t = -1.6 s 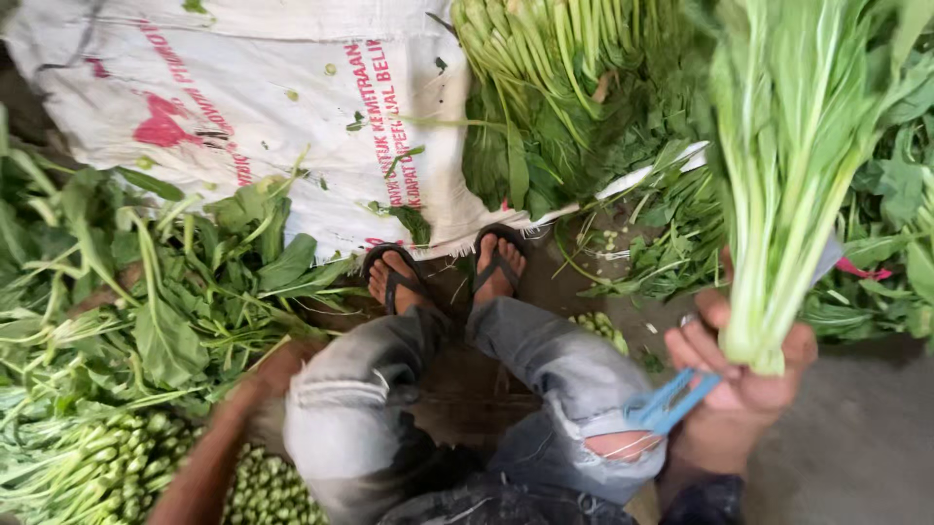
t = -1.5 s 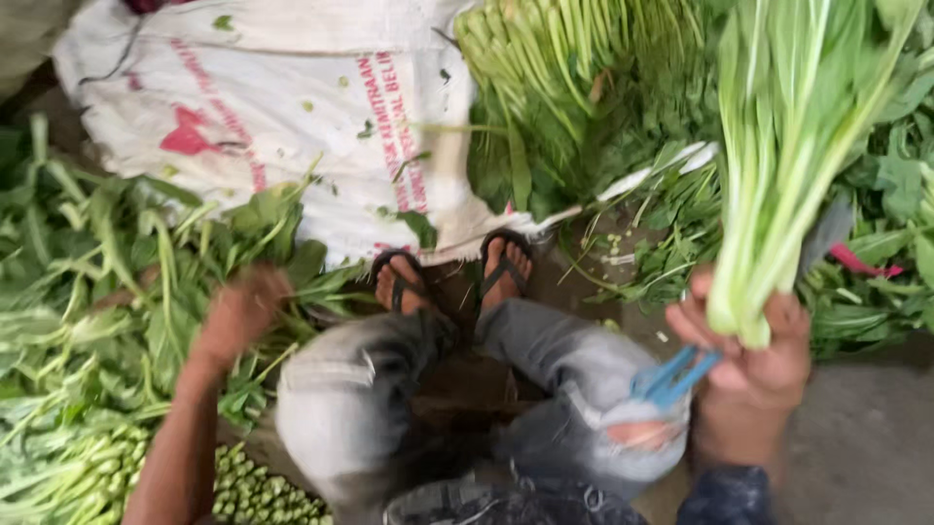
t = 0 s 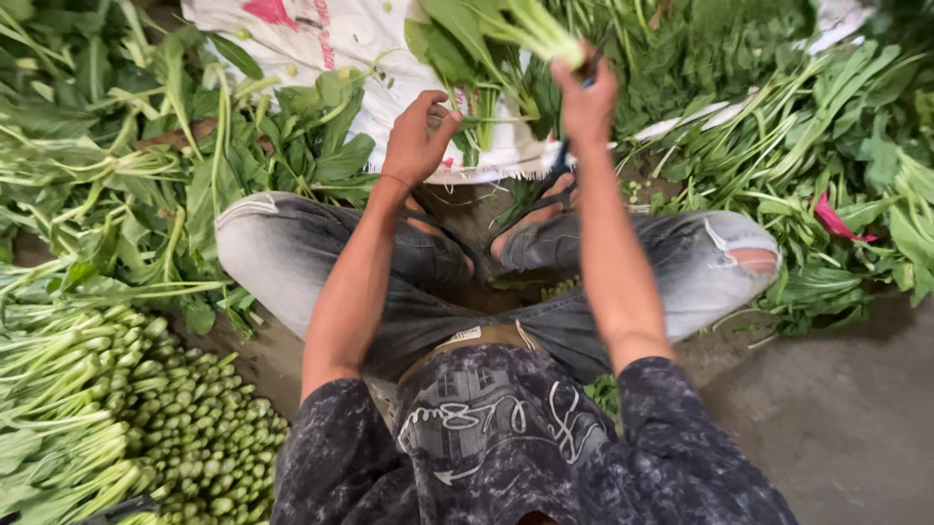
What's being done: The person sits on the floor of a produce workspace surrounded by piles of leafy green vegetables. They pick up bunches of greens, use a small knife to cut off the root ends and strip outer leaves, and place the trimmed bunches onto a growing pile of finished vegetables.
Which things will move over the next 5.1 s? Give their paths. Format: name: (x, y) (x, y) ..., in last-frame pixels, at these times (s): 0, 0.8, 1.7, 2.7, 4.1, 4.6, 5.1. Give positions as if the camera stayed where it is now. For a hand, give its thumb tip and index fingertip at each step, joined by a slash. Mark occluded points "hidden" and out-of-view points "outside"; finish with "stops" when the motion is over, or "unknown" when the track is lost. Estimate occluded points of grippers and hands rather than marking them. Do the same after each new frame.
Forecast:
small blue-handled knife: (572, 124) (625, 96) (558, 193) (553, 189) (656, 137) (773, 368) outside
large bunch of leafy greens: (518, 29) (532, 54) (486, 150) (493, 163) (500, 122) (664, 290) (774, 402)
left hand: (457, 114)/(445, 97) (527, 85)/(511, 31) (510, 173)/(507, 127) (512, 197)/(514, 148) (368, 65)/(382, 68) (247, 69)/(168, 14) (364, 83)/(342, 64)
right hand: (550, 51)/(567, 31) (548, 105)/(586, 64) (534, 214)/(564, 180) (521, 207)/(564, 179) (590, 154)/(609, 106) unknown

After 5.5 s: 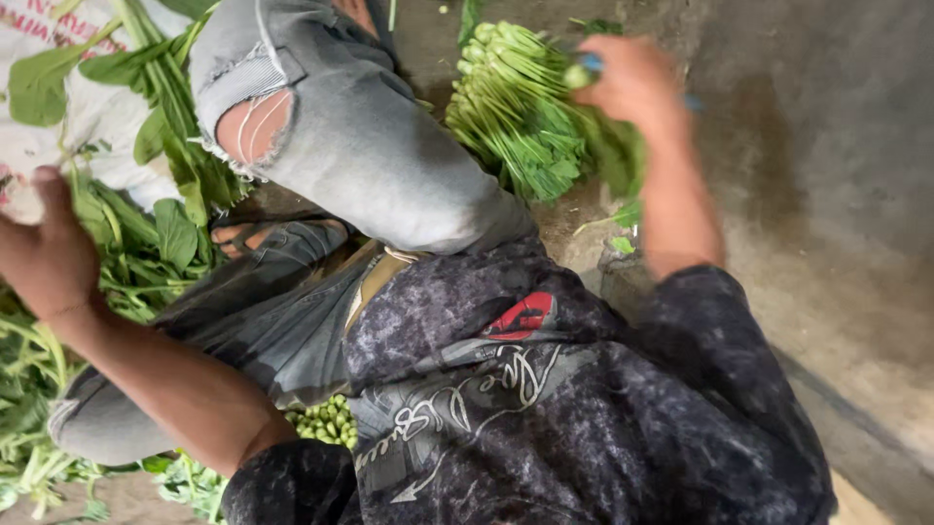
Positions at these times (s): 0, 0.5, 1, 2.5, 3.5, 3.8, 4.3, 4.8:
small blue-handled knife: (595, 64) (555, 53) (527, 48) outside (78, 175) (30, 233) (47, 210) (48, 270)
large bunch of leafy greens: (606, 131) (568, 106) (552, 98) hidden hidden hidden hidden hidden
leafy green with thick pale stalk: (178, 109) (178, 109) (178, 109) (151, 130) outside outside (17, 211) (15, 277)
left hand: (50, 185)/(17, 178) (111, 201)/(51, 172) (137, 193)/(78, 164) outside outside (38, 204)/outside (103, 185)/outside (88, 225)/outside
right hand: (576, 96)/(584, 54) (543, 81)/(544, 50) (519, 73)/(516, 41) outside (81, 202)/(77, 141) (34, 266)/(19, 204) (55, 248)/(39, 183) (67, 305)/(28, 242)

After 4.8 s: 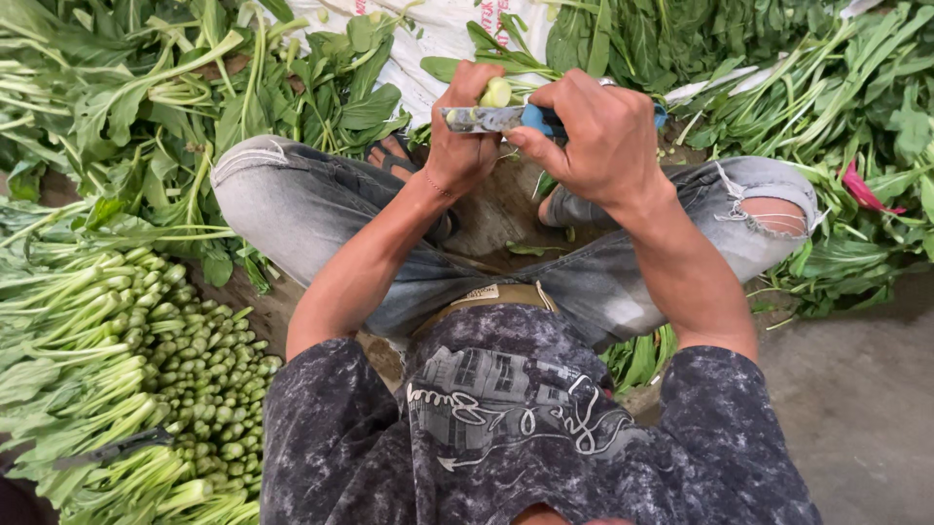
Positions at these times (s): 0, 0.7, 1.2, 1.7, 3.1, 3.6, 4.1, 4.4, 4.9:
small blue-handled knife: (528, 118) (550, 79) (497, 133) (591, 56) (647, 244) (732, 391) (641, 342) (658, 381) (647, 370)
leafy green with thick pale stalk: (496, 95) (405, 118) (461, 106) (418, 135) (649, 214) (718, 370) (664, 337) stops
left hand: (500, 107)/(496, 68) (440, 122)/(402, 90) (485, 112)/(458, 73) (322, 28)/(384, 24) (507, 271)/(546, 219) (521, 183)/(527, 161) (496, 179)/(496, 164) (495, 155)/(501, 135) (706, 320)/(707, 314)
right hand: (504, 135)/(544, 102) (524, 94)/(557, 74) (473, 156)/(505, 118) (588, 74)/(573, 61) (600, 258)/(615, 227) (712, 387)/(733, 384) (632, 341)/(648, 336) (649, 363)/(652, 364) (642, 356)/(651, 358)

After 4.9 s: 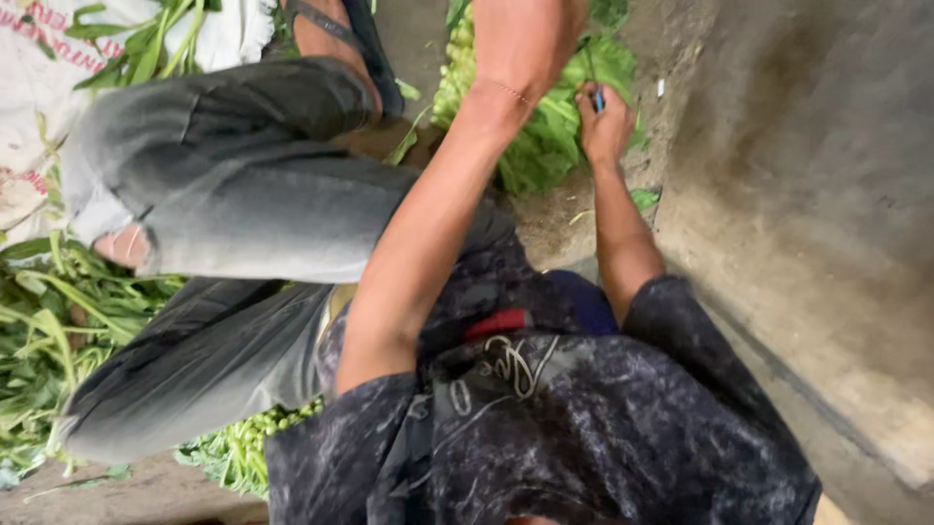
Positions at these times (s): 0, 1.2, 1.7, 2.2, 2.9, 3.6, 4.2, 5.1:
small blue-handled knife: (597, 99) (616, 115) (678, 107) outside outside outside (55, 112) (94, 89)
wilted yellow leaf: hidden (566, 101) (598, 112) outside outside stops
small leafy green with slim stalk: (153, 41) (153, 41) (153, 41) (153, 41) (188, 3) outside (261, 27) (190, 14)
left hand: (557, 14)/(553, 3) (518, 91)/(525, 68) (519, 107)/(525, 62) (533, 157)/(540, 110) outside outside (150, 163)/(103, 139) (48, 146)/(89, 133)
right hand: (579, 93)/(591, 82) (592, 113)/(598, 113) (642, 113)/(646, 102) outside unknown

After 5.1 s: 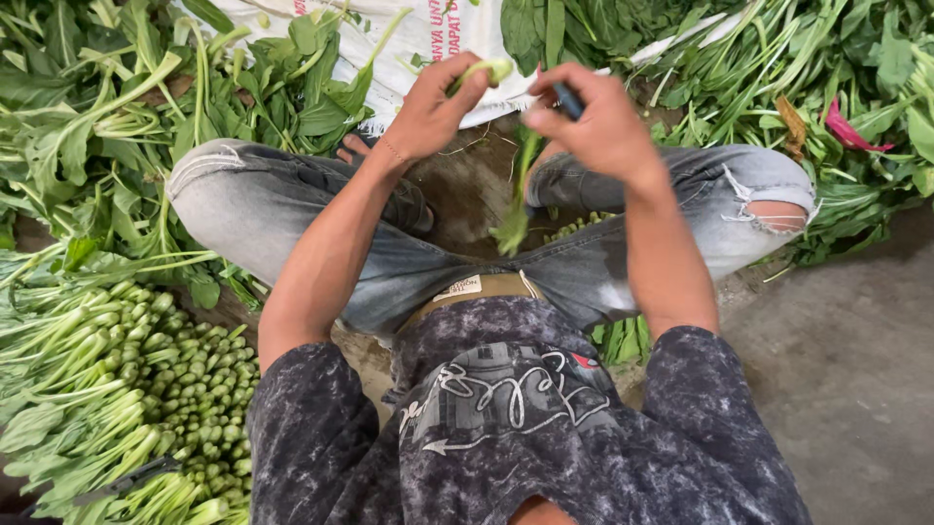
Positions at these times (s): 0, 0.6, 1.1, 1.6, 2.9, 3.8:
small blue-handled knife: (566, 98) (525, 108) (523, 112) (527, 117) (869, 403) (604, 278)
small leafy green with slim stalk: (489, 71) (496, 90) (494, 98) (496, 101) hidden (554, 302)
single green outer leaf: (517, 197) (501, 172) (501, 172) (501, 172) hidden hidden
left hand: (489, 77)/(489, 87) (496, 108)/(509, 86) (493, 108)/(503, 103) (493, 107)/(501, 112) (467, 155)/(456, 145) (444, 169)/(432, 155)
right hand: (537, 110)/(544, 83) (508, 119)/(520, 94) (506, 123)/(518, 100) (517, 125)/(520, 110) (841, 376)/(836, 377) (589, 262)/(596, 263)

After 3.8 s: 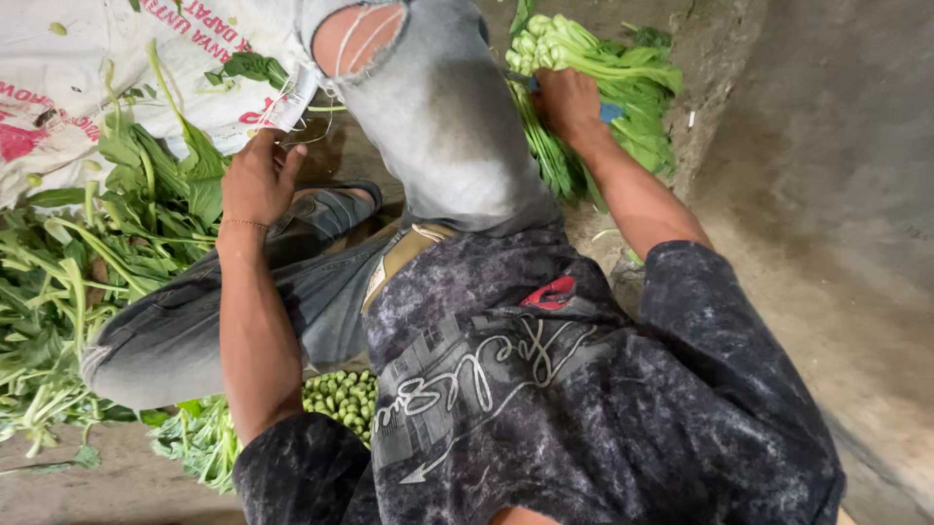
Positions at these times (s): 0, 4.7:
small blue-handled knife: (562, 95) outside
left hand: (301, 150)/(283, 145) (384, 135)/(380, 117)
right hand: (534, 92)/(543, 86) (140, 2)/outside

